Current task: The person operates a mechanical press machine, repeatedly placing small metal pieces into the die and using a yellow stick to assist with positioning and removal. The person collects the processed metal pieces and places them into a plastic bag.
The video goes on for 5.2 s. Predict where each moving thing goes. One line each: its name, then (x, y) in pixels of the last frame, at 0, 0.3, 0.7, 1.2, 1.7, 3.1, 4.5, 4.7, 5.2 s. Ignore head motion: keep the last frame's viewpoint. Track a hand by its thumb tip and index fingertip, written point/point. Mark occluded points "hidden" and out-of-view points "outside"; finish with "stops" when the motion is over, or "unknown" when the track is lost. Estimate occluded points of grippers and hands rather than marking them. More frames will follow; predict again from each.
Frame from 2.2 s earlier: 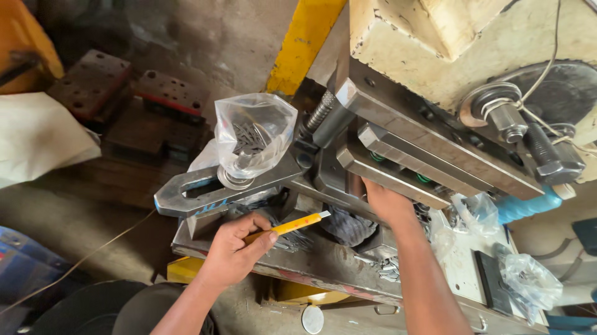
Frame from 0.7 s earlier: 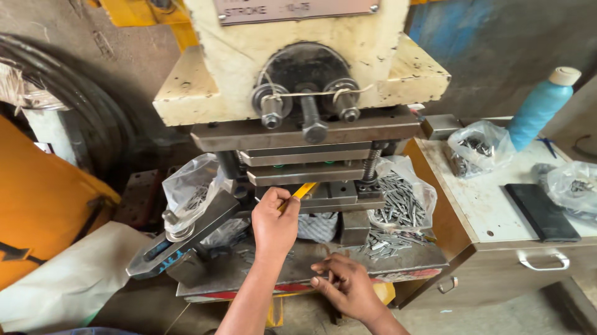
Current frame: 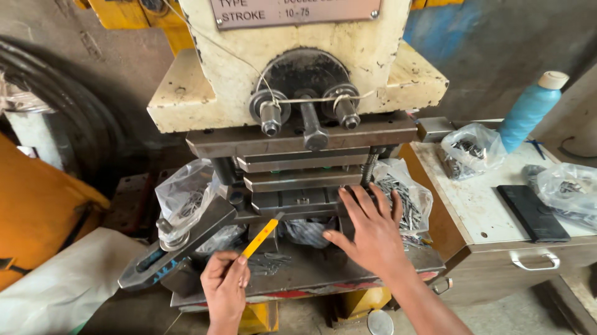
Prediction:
yellow stick with metal tip: (261, 237) (266, 246) (267, 253) (261, 251) (284, 202) (266, 245) (272, 248) (273, 247) (276, 245)
left hand: (243, 259)/(239, 259) (247, 266)/(245, 265) (247, 272)/(244, 268) (240, 271)/(238, 269) (274, 211)/(270, 213) (245, 261)/(244, 258) (260, 263)/(258, 262) (262, 262)/(260, 261) (265, 261)/(263, 260)
right hand: (327, 235)/(346, 195) (315, 215)/(337, 188) (372, 228)/(379, 225) (410, 224)/(414, 219) (341, 272)/(345, 267) (306, 226)/(323, 187) (329, 222)/(342, 186) (321, 211)/(333, 173) (319, 208)/(335, 173)

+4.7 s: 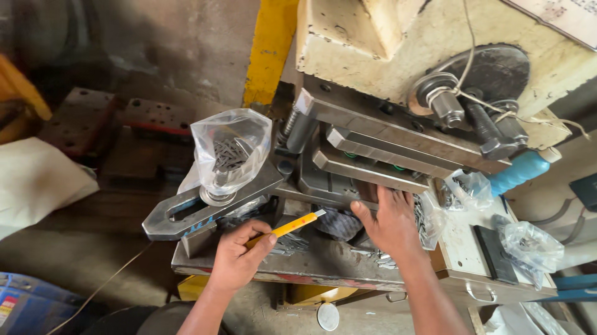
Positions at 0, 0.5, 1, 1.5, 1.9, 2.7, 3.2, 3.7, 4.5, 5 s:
yellow stick with metal tip: (289, 227) (292, 226) (288, 227) (283, 230) (277, 229) (280, 227) (289, 226) (295, 225) stops
left hand: (273, 239)/(271, 237) (276, 239)/(274, 237) (269, 241)/(267, 237) (262, 243)/(260, 239) (255, 242)/(253, 236) (260, 240)/(257, 235) (272, 238)/(270, 236) (279, 237)/(278, 235) (287, 237)/(284, 238) (289, 236)/(286, 236)
right hand: (353, 206)/(377, 173) (350, 203)/(376, 173) (341, 200)/(363, 170) (367, 261)/(370, 244) (335, 278)/(347, 256) (325, 285)/(343, 253) (367, 260)/(370, 252) (347, 201)/(369, 172) (355, 183)/(368, 159) (355, 190)/(375, 164)

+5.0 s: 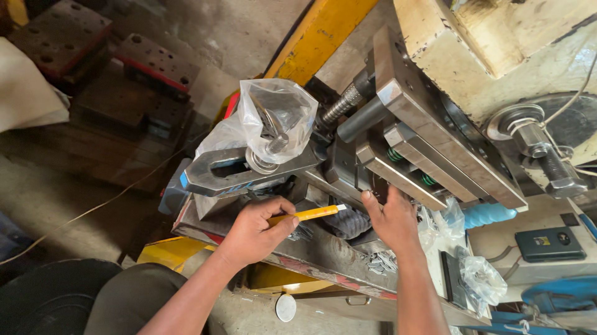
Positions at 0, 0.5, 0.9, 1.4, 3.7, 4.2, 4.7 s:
yellow stick with metal tip: (309, 214) (308, 216) (308, 214) (305, 211) (257, 191) (286, 203) (267, 201)
left hand: (296, 222)/(293, 221) (295, 224)/(293, 224) (291, 222)/(287, 222) (288, 219)/(286, 220) (249, 181)/(249, 175) (266, 202)/(265, 197) (244, 201)/(246, 196)
right hand: (366, 194)/(387, 174) (359, 200)/(390, 178) (355, 205)/(394, 179) (356, 203)/(391, 178) (324, 258)/(317, 252) (329, 252)/(324, 260) (322, 267)/(322, 271)

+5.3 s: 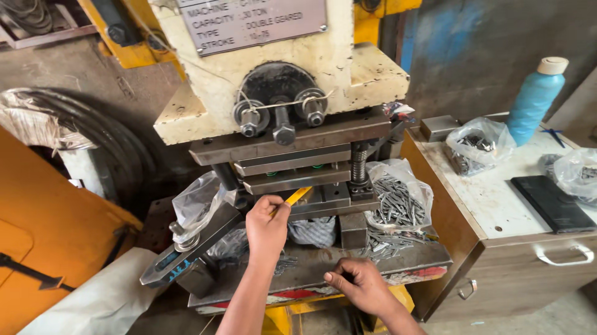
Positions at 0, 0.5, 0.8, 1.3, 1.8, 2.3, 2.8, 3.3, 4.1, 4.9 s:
yellow stick with metal tip: (294, 198) (281, 224) (266, 246) (274, 247) (265, 251) (255, 242) (285, 196) (290, 196) (269, 241) (278, 245)
left hand: (288, 203)/(286, 202) (264, 241)/(261, 239) (246, 260)/(244, 258) (255, 264)/(253, 261) (247, 266)/(246, 262) (242, 258)/(239, 254) (275, 201)/(274, 201) (281, 199)/(280, 201) (251, 258)/(248, 257) (264, 259)/(262, 259)
right hand: (327, 275)/(338, 281) (330, 274)/(336, 274) (329, 232)/(344, 194) (322, 212)/(335, 192) (427, 214)/(434, 205) (362, 252)/(362, 247) (363, 257)/(363, 252) (361, 258)/(361, 252) (322, 230)/(330, 199) (347, 202)/(345, 196)

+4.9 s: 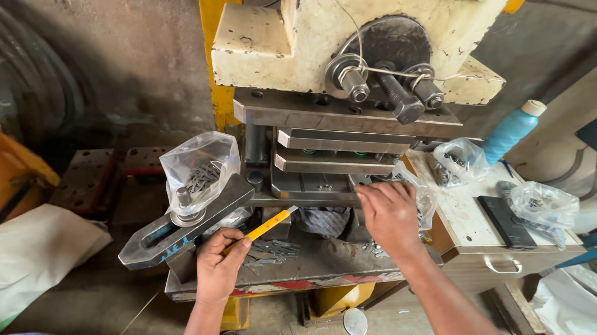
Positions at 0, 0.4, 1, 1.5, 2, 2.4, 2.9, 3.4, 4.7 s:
yellow stick with metal tip: (265, 227) (270, 228) (281, 227) (282, 227) (279, 227) (269, 229) (262, 229) stops
left hand: (247, 241)/(244, 240) (255, 241)/(252, 242) (269, 240)/(266, 240) (270, 240)/(268, 241) (266, 240)/(262, 239) (253, 244)/(249, 243) (241, 244)/(237, 242) stops
right hand: (359, 195)/(358, 188) (351, 207)/(363, 181) (341, 182)/(355, 158) (339, 186)/(362, 161) (332, 185)/(345, 155) (349, 219)/(358, 187) (363, 253)/(367, 245) (362, 253)/(361, 247) (370, 247)/(370, 239)

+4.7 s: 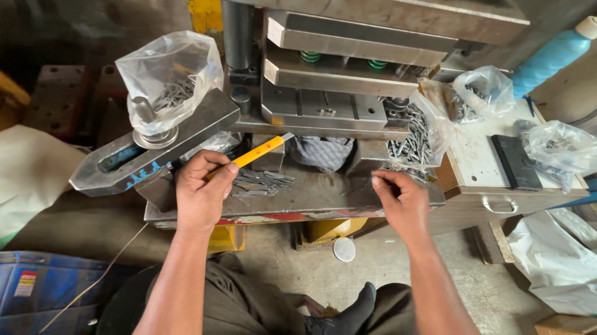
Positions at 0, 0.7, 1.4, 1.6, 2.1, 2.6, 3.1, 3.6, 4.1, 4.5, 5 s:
yellow stick with metal tip: (255, 154) (255, 153) (267, 152) stops
small thin metal piece: hidden (331, 179) hidden hidden hidden hidden hidden hidden (343, 98) (347, 103) (337, 102)
left hand: (234, 168)/(227, 166) (232, 168)/(226, 167) (251, 165)/(247, 164) (256, 166)/(252, 164) (260, 165)/(257, 164) (260, 164)/(257, 164) (261, 164)/(257, 164) (257, 164)/(253, 164) (256, 164)/(253, 163) (257, 165)/(254, 164) (260, 164)/(258, 163)
right hand: (371, 179)/(372, 172) (341, 189)/(348, 187) (328, 126)/(346, 88) (316, 114)/(343, 74) (323, 106)/(347, 73) (327, 111)/(349, 69) (322, 121)/(341, 71) (331, 132)/(343, 90) (350, 124)/(352, 103) (359, 119)/(361, 105) (353, 118)/(349, 111)

